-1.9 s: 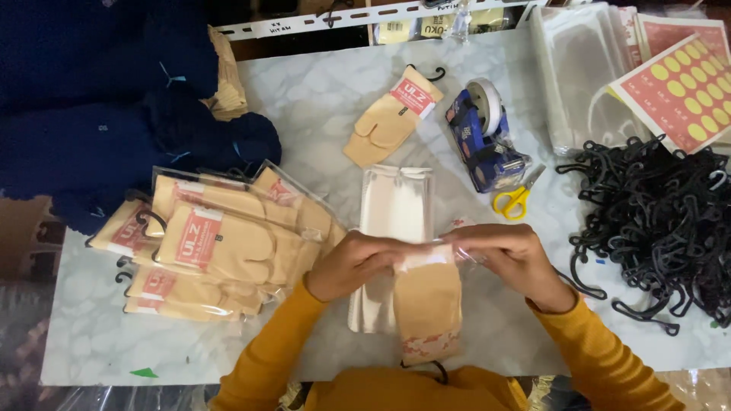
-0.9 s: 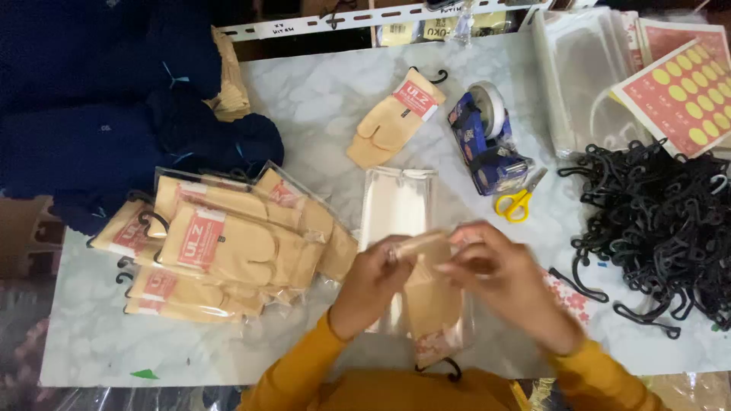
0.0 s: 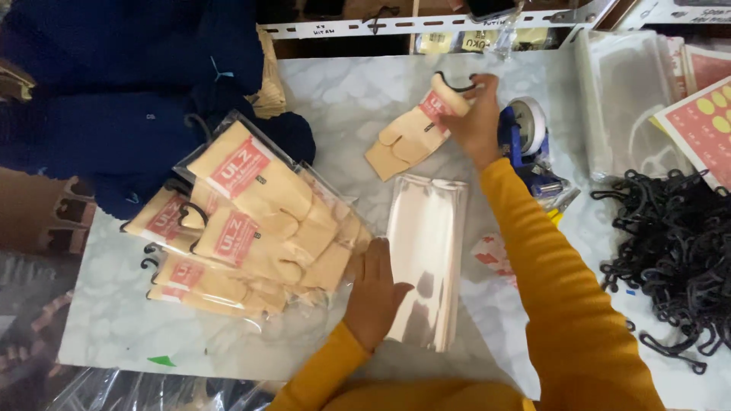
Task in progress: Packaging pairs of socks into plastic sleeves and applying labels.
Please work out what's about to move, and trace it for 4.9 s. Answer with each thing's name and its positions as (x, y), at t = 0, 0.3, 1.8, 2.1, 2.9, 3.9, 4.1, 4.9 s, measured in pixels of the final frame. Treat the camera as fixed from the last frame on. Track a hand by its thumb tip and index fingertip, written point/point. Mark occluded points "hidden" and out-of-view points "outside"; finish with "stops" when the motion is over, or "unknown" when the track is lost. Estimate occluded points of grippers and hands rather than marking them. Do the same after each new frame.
beige sock pair with hook: (417, 129) (466, 145) (513, 285) (506, 309) (465, 282) (463, 286) (467, 295) (511, 236)
clear plastic sleeve: hidden (422, 259) (393, 213) (477, 228) (460, 278) (460, 283) (462, 288) (509, 237)
left hand: (409, 282)/(386, 242) (390, 266)/(385, 268) (404, 185)/(402, 195) (465, 238)/(476, 219) (462, 272)/(476, 263) (487, 258)/(490, 242) (486, 276)/(490, 258) (411, 238)/(454, 227)
right hand: (439, 117)/(475, 80) (470, 151)/(488, 128) (525, 283)/(551, 242) (521, 276)/(541, 227) (492, 354)/(472, 329) (552, 227)/(561, 166) (532, 222)/(531, 219) (500, 298)/(443, 265)

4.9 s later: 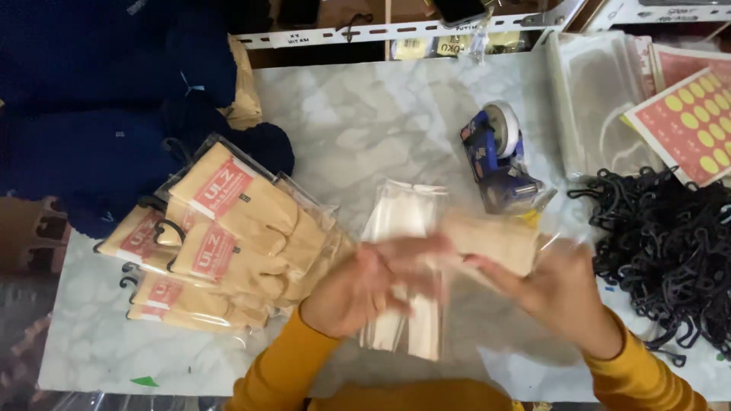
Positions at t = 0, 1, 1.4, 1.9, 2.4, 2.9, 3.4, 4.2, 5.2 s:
beige sock pair in plastic sleeve: (244, 209) (244, 209) (244, 209) (244, 209) (244, 209) (244, 209) (244, 209) (244, 209) (346, 192)
beige sock pair with hook: (485, 242) (443, 305) (440, 312) (426, 278) (343, 319) (202, 219) (275, 236) (294, 229) (385, 171)
clear plastic sleeve: (485, 242) (443, 302) (440, 312) (426, 278) (343, 319) (202, 219) (275, 236) hidden hidden
stack of clear plastic sleeves: (405, 268) (405, 268) (405, 268) (405, 268) (405, 268) (405, 268) (416, 266) (603, 108) (592, 93)
pink and yellow sticker sheet: (688, 126) (688, 126) (688, 126) (688, 126) (688, 126) (688, 126) (688, 126) (688, 126) (651, 140)
beige sock pair in plastic sleeve: (243, 260) (243, 260) (243, 260) (243, 260) (243, 260) (243, 260) (243, 260) (239, 265) (270, 200)
beige sock pair in plastic sleeve: (320, 234) (320, 234) (320, 234) (320, 234) (320, 234) (320, 234) (320, 234) (320, 234) (409, 191)
beige sock pair in plastic sleeve: (139, 240) (139, 240) (139, 240) (139, 240) (139, 240) (139, 240) (139, 240) (139, 240) (235, 242)
left hand: (381, 252)/(425, 238) (406, 247)/(427, 229) (415, 268)/(383, 263) (397, 227)/(394, 224) (322, 294)/(331, 273) (325, 250)/(311, 215) (408, 249)/(385, 220) (319, 234)/(274, 202) (410, 225)/(367, 163)
right hand: (477, 304)/(418, 275) (480, 244)/(468, 237) (514, 237)/(513, 231) (533, 225)/(528, 220) (459, 253)/(482, 235) (443, 310)/(450, 277) (423, 294)/(446, 259) (618, 115)/(641, 74) (691, 221)/(685, 223)

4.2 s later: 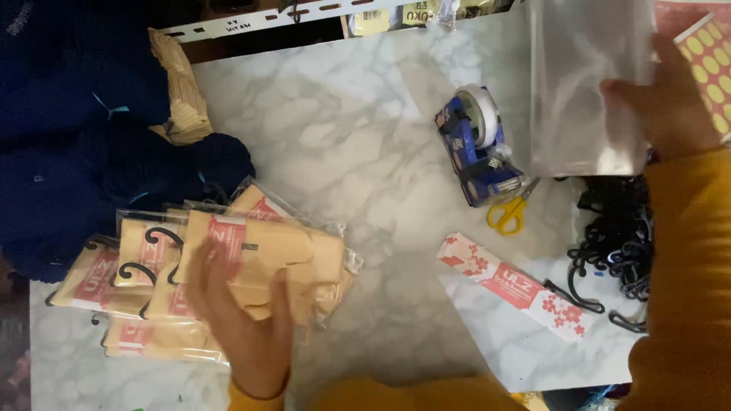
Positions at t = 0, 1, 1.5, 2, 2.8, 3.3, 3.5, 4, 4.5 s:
beige sock pair in plastic sleeve: (188, 253) (302, 230) (290, 246) stops
beige sock pair with hook: (263, 251) (351, 184) (349, 180) (349, 180) (349, 180) (349, 180) (349, 180) (353, 161) (386, 194)
stack of clear plastic sleeves: (592, 86) (578, 96) stops
pink and yellow sticker sheet: (706, 71) (647, 113) (445, 244) (434, 328) (415, 351) (428, 352) (441, 352) (567, 259) (571, 286)
beige sock pair in plastic sleeve: (206, 303) (225, 237) (216, 257) stops
beige sock pair in plastic sleeve: (280, 217) (380, 204) (380, 209) (380, 212) (380, 212) (380, 212) (380, 212) (380, 212) hidden
beige sock pair in plastic sleeve: (103, 282) (191, 289) stops
left hand: (282, 272)/(224, 246) (380, 252)/(325, 186) (399, 279)/(384, 223) (384, 312)/(390, 304) (411, 298)/(401, 295) (422, 299)/(415, 291) (434, 307)/(434, 294) (365, 166)/(304, 165) (369, 190)/(302, 153)
right hand: (610, 84)/(636, 33) (687, 205)/(681, 208) (481, 276)/(498, 225) (473, 308)/(479, 297) (420, 302)/(419, 280) (444, 322)/(452, 297) (472, 330)/(510, 280) (617, 232)/(627, 229) (516, 265)/(599, 204)

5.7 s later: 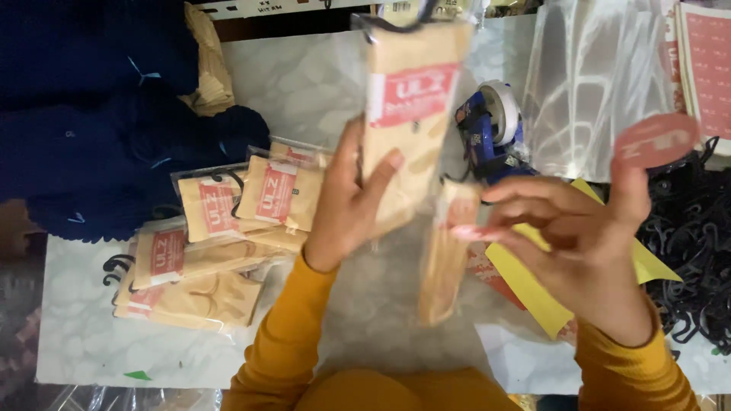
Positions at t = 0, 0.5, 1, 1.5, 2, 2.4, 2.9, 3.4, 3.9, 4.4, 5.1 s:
beige sock pair in plastic sleeve: (299, 196) (299, 196) (313, 205) (406, 216) (416, 242) (402, 254) stops
pink and yellow sticker sheet: (565, 260) (565, 260) (565, 260) (565, 260) (565, 260) (597, 311) (439, 271) (426, 327) (405, 351) (401, 364) (584, 275)
beige sock pair in plastic sleeve: (405, 120) (441, 202) stops
left hand: (397, 154)/(387, 117) (346, 230)/(336, 232) (316, 217)/(316, 243) (394, 243)/(388, 215) (418, 283)/(415, 233) (472, 336)/(503, 239) (405, 276)/(385, 227) (376, 291)/(388, 292) (411, 300)/(386, 306) (440, 307)/(415, 303) (278, 241)/(255, 223)
right hand: (493, 230)/(611, 138) (506, 244)/(514, 230) (512, 259)/(512, 252) (448, 290)/(465, 267) (532, 327)/(548, 293) (724, 277)/(696, 250) (509, 276)/(533, 247) (507, 303)/(517, 299) (490, 317)/(489, 288) (449, 336)/(469, 326) (655, 229)/(674, 219)

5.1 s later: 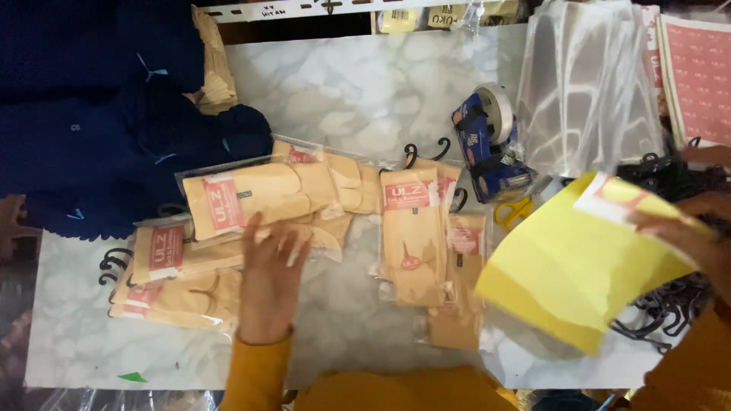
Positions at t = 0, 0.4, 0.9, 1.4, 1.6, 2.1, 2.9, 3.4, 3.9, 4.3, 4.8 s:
pink and yellow sticker sheet: (583, 260) (595, 241) stops
beige sock pair in plastic sleeve: (260, 196) (263, 196) (367, 198) (456, 262) (456, 262) (456, 262) (456, 262) (456, 262) (456, 262) (456, 262) hidden
beige sock pair in plastic sleeve: (332, 175) (332, 175) (332, 175) (332, 175) (323, 177) (289, 171) (409, 255) (409, 255) (409, 255) (409, 255) hidden
beige sock pair in plastic sleeve: hidden hidden (248, 206) (248, 206) (248, 206) (248, 206) (275, 183) (335, 219) (347, 254) stops
beige sock pair in plastic sleeve: hidden hidden hidden hidden hidden hidden (266, 224) (266, 224) (266, 224) (266, 228) (367, 221)
left hand: (283, 234)/(260, 216) (266, 233)/(258, 207) (367, 239)/(340, 247) (349, 227)/(319, 208) (342, 205)/(331, 183) (328, 229)/(304, 211) (297, 198)/(274, 183) (340, 225)/(323, 221) (340, 229)/(301, 215) (280, 222)/(223, 221) (367, 248)/(280, 234)
right hand: (645, 222)/(662, 212) (630, 209)/(646, 176) (514, 305)/(568, 244) (467, 274)/(502, 261) (473, 270)/(491, 255) (500, 271)/(551, 228) (477, 260)/(483, 200) (484, 272)/(540, 187) (466, 267)/(493, 230) (487, 253)/(480, 248) (433, 291)/(416, 278)

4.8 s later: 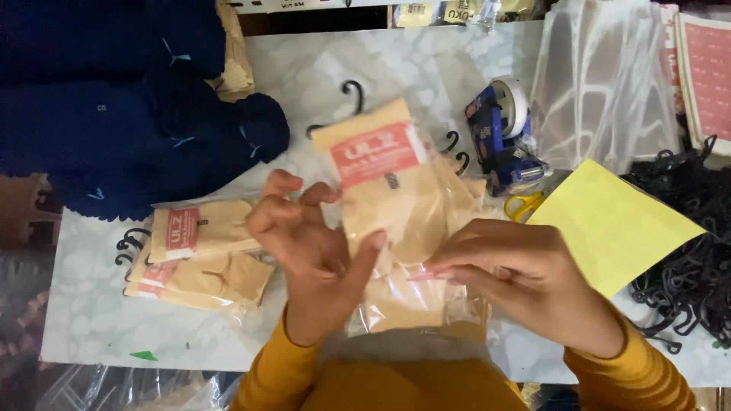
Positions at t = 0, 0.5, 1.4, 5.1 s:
pink and yellow sticker sheet: (605, 228) (605, 228) (487, 244) (512, 281)
beige sock pair in plastic sleeve: (386, 188) (438, 220) (395, 178) (395, 178)
left hand: (379, 232)/(297, 212) (410, 244)/(361, 205) (420, 276)/(446, 219) (450, 280)/(461, 277)
right hand: (443, 275)/(427, 262) (476, 268)/(517, 241) (561, 321)/(561, 307) (558, 264)/(566, 232)

